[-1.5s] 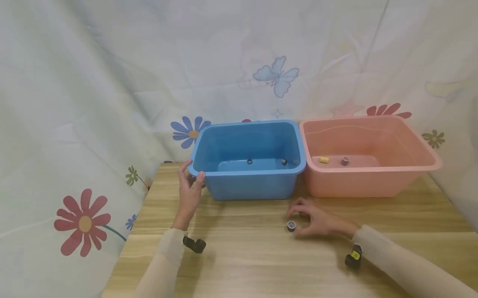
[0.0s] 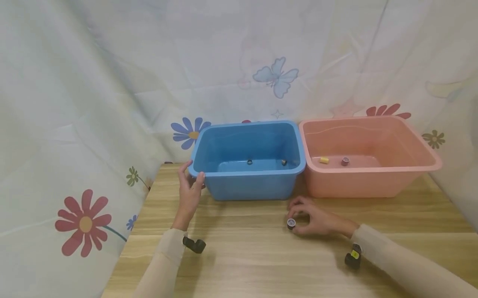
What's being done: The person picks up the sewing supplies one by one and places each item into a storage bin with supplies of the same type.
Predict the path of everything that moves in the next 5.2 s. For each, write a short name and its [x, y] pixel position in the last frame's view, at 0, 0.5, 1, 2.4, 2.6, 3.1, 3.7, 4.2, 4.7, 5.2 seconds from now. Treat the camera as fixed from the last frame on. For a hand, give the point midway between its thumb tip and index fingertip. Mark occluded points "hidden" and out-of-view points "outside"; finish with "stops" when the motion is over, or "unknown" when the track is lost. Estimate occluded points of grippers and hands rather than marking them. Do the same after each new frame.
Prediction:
dark purple thread spool: [291, 223] [292, 219] [296, 215] [316, 143] [322, 133] [335, 123] [346, 119] [348, 118] [339, 165] [339, 165]
right hand: [286, 224] [286, 218] [290, 215] [309, 144] [314, 137] [326, 125] [335, 124] [338, 123] [336, 120] [334, 120]

